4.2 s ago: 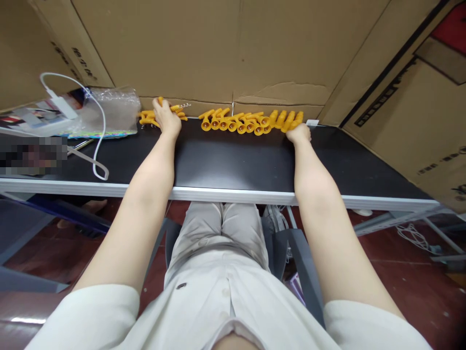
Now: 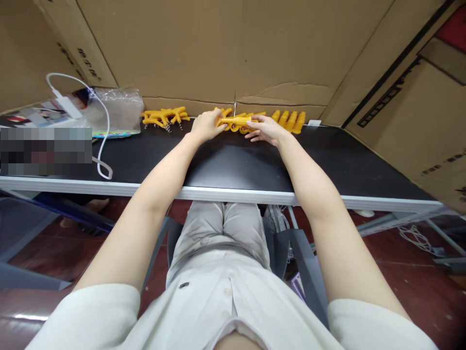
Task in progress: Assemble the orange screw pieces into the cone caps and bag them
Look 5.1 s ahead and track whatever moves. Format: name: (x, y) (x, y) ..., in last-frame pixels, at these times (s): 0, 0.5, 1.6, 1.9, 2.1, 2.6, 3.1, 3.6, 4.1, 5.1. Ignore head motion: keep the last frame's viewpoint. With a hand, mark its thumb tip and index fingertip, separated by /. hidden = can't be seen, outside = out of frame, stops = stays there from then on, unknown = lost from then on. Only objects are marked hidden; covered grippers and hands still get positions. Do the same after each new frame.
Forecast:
orange T-handle corkscrew: (224, 121) (223, 120) (225, 121) (225, 121) (228, 113) (260, 105) (255, 113) stops
orange cone cap: (242, 121) (242, 121) (244, 121) (244, 120) (250, 114) (266, 113) (258, 123) stops
left hand: (224, 127)/(222, 116) (223, 127)/(222, 118) (226, 128)/(224, 119) (226, 128)/(225, 118) (224, 127)/(225, 102) (222, 129)/(225, 111) (223, 130)/(224, 115) (223, 131)/(225, 118) (224, 132)/(226, 119) (205, 125)/(203, 117)
right hand: (241, 119)/(245, 120) (242, 116)/(246, 121) (245, 105)/(248, 121) (246, 107)/(247, 121) (257, 103)/(255, 110) (257, 117)/(260, 109) (257, 127)/(257, 117) (253, 120)/(255, 117) (267, 115)/(269, 107) (285, 124)/(286, 119)

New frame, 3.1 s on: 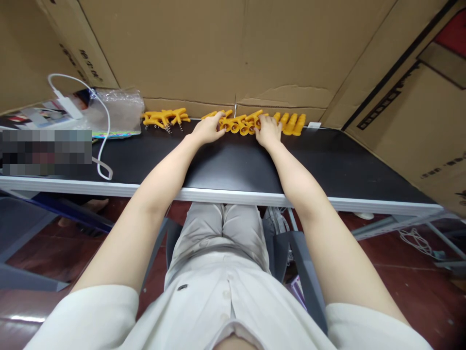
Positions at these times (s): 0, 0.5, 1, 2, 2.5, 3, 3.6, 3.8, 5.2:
orange T-handle corkscrew: (178, 114) (178, 114) (178, 114) (178, 114) (178, 113) (194, 126) (197, 128) (197, 128) (219, 123)
orange cone cap: (284, 121) (284, 121) (284, 121) (284, 121) (284, 123) (283, 123) (283, 124) (283, 123) (270, 114)
left hand: (223, 131)/(225, 116) (223, 132)/(225, 119) (224, 134)/(227, 121) (205, 126)/(203, 119) (193, 124)/(183, 117) (200, 97)/(194, 104) (200, 90)/(191, 104) (201, 93)/(192, 103) (213, 130)/(214, 118)
right hand: (257, 129)/(257, 118) (254, 121)/(255, 118) (267, 117)/(269, 109) (285, 126)/(286, 121) (283, 127)/(283, 123) (283, 127)/(283, 123) (283, 128)/(283, 123) (283, 128)/(283, 123) (268, 119)/(266, 112)

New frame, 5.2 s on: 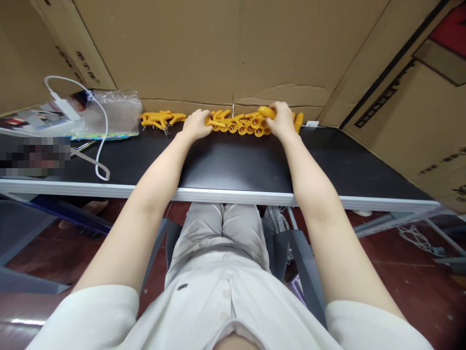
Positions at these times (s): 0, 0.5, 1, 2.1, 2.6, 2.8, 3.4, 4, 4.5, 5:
orange cone cap: (267, 113) (246, 126) (239, 121) (239, 120) (241, 121) (242, 121) (239, 120) stops
left hand: (211, 130)/(212, 118) (213, 129)/(215, 120) (217, 130)/(218, 119) (216, 128)/(217, 116) stops
right hand: (265, 119)/(264, 111) (243, 132)/(241, 125) (236, 130)/(239, 116) (238, 121)/(244, 120) (240, 105)/(245, 126) (241, 102)/(243, 127) (238, 119)/(241, 117) (237, 108)/(245, 122) (237, 104)/(242, 121) (232, 121)/(242, 123)

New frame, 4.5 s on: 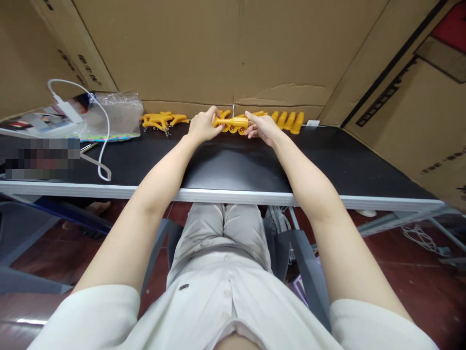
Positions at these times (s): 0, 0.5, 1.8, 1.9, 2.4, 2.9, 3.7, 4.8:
orange T-handle corkscrew: (218, 121) (218, 120) (220, 118) (229, 112) (250, 96) (251, 113) stops
orange cone cap: (238, 122) (238, 121) (242, 117) (249, 113) (254, 115) (251, 122) stops
left hand: (221, 127)/(219, 115) (219, 126)/(218, 114) (223, 130)/(222, 110) (222, 130)/(223, 108) (221, 129)/(223, 117) (221, 129)/(224, 121) (220, 130)/(223, 130) (178, 127)/(168, 122)
right hand: (238, 104)/(242, 121) (232, 122)/(243, 123) (248, 103)/(248, 113) (251, 98)/(253, 107) (254, 119)/(246, 108) (246, 130)/(243, 112) (285, 133)/(288, 130) (285, 133)/(290, 129)

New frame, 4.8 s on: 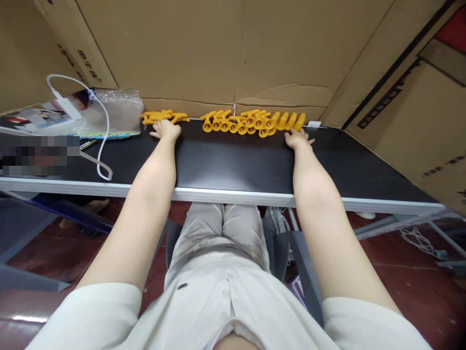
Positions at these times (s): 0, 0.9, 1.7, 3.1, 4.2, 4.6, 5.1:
orange T-handle corkscrew: (165, 116) (167, 100) (188, 102) (216, 115) (217, 124) stops
orange cone cap: (291, 121) (291, 121) (248, 114) (233, 125) (238, 124) stops
left hand: (179, 126)/(169, 120) (181, 114)/(177, 103) (201, 101)/(181, 94) (213, 109)/(207, 108) (215, 134)/(219, 122) stops
right hand: (286, 134)/(291, 130) (287, 134)/(292, 129) (243, 123)/(245, 111) (232, 137)/(232, 125) (237, 123)/(246, 121) (238, 116)/(247, 124) (237, 116)/(246, 123)

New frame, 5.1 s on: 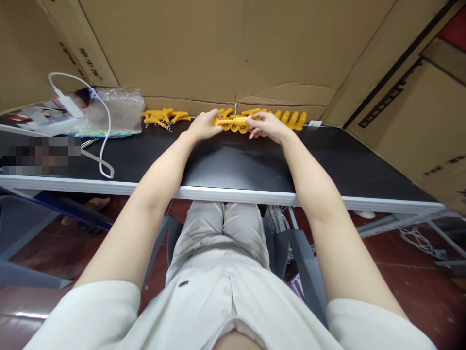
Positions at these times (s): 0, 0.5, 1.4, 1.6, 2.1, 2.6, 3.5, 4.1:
right hand: (239, 115)/(247, 122) (248, 99)/(245, 123) (242, 119)/(246, 121) (241, 118)/(246, 121) (239, 113)/(247, 122) (245, 98)/(245, 121) (235, 125)/(246, 118) (238, 107)/(247, 122)

